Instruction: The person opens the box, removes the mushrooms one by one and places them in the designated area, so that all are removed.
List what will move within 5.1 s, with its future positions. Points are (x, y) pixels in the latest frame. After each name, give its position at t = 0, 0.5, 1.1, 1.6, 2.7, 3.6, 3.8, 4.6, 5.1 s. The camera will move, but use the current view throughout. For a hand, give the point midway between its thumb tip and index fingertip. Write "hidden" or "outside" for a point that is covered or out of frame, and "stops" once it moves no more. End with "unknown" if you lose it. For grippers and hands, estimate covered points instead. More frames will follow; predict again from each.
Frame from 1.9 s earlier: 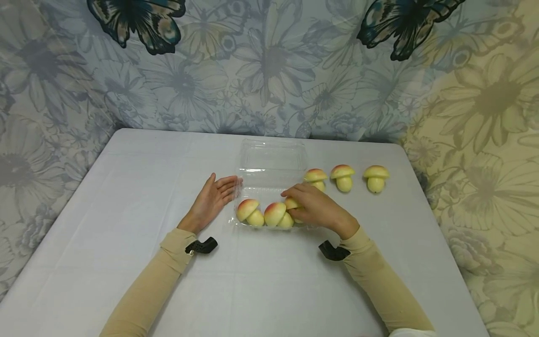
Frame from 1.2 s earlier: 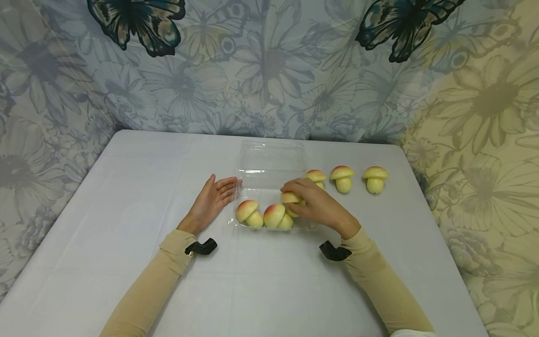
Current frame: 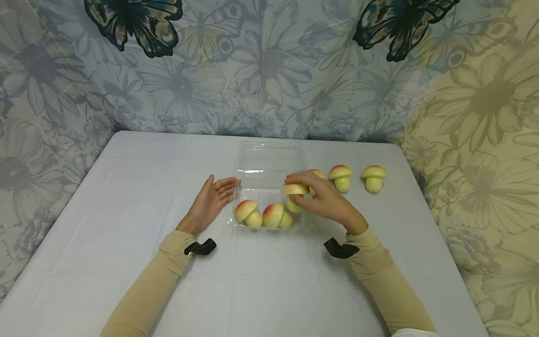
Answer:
yellow toy mushroom with reddish cap: (295, 196) (300, 192) (311, 185) (319, 182) (332, 188) (331, 193) (331, 196) (331, 203) (330, 208)
right hand: (295, 191) (302, 187) (313, 180) (322, 177) (335, 182) (334, 189) (334, 191) (335, 198) (333, 202)

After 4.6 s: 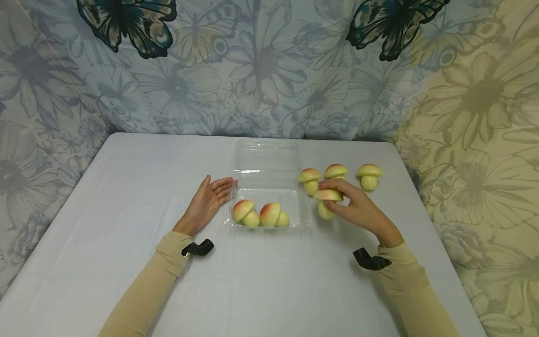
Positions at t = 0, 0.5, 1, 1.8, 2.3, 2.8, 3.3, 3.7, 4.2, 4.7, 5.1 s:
yellow toy mushroom with reddish cap: (327, 201) (325, 206) (324, 210) (321, 214) (319, 216) (319, 217) stops
right hand: (331, 196) (328, 201) (327, 204) (323, 208) (321, 211) (320, 212) (320, 213) (320, 214) (321, 212) (324, 199) (324, 186)

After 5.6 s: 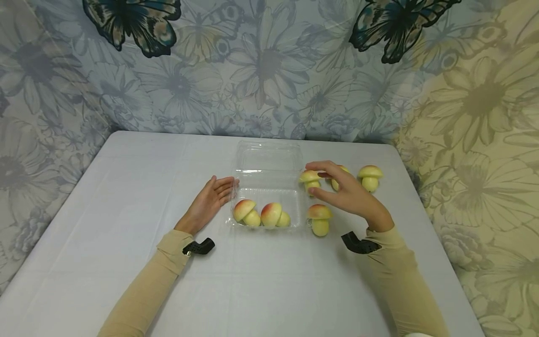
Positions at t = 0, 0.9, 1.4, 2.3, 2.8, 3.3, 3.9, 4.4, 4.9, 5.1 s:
right hand: (315, 181) (293, 180) (283, 184) (275, 192) (272, 199) (272, 205) (274, 211) (277, 215) stops

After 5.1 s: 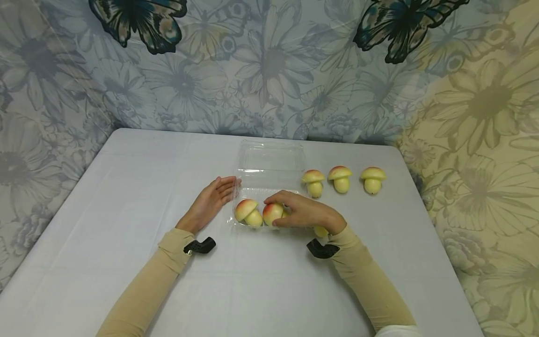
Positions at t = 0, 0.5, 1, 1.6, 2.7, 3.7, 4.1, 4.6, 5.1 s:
yellow toy mushroom with reddish cap: (275, 215) (275, 215) (276, 214) (276, 212) (283, 200) (297, 195) (302, 193) (311, 189) (322, 186)
right hand: (277, 215) (274, 215) (274, 214) (275, 210) (280, 196) (295, 190) (300, 188) (309, 184) (322, 179)

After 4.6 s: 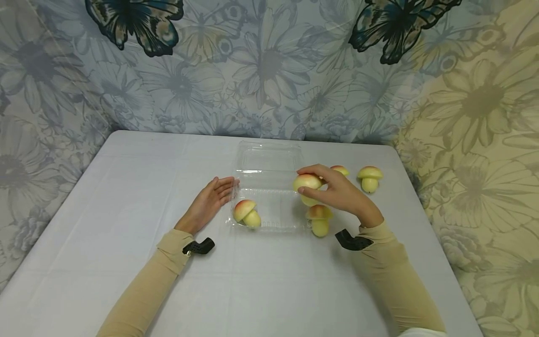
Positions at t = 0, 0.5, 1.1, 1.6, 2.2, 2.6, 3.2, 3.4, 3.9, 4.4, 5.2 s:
yellow toy mushroom with reddish cap: (308, 189) (319, 185) (329, 183) (340, 184) (348, 186) (352, 188) (354, 196) (355, 198) (356, 203) (355, 207) (353, 211)
right hand: (307, 183) (319, 179) (329, 176) (340, 176) (348, 178) (352, 179) (355, 188) (356, 189) (358, 193) (357, 196) (354, 201)

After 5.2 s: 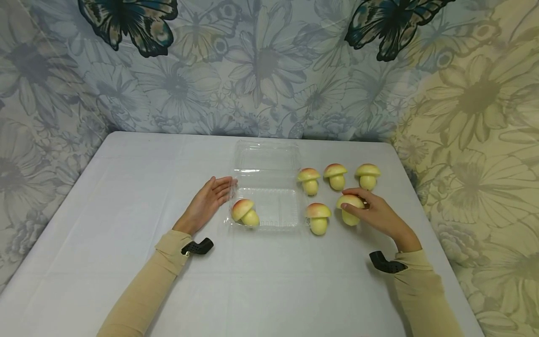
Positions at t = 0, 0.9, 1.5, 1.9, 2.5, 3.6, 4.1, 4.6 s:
right hand: (352, 199) (350, 201) (348, 203) (347, 203) (347, 203) (349, 183) (345, 169) (334, 158)

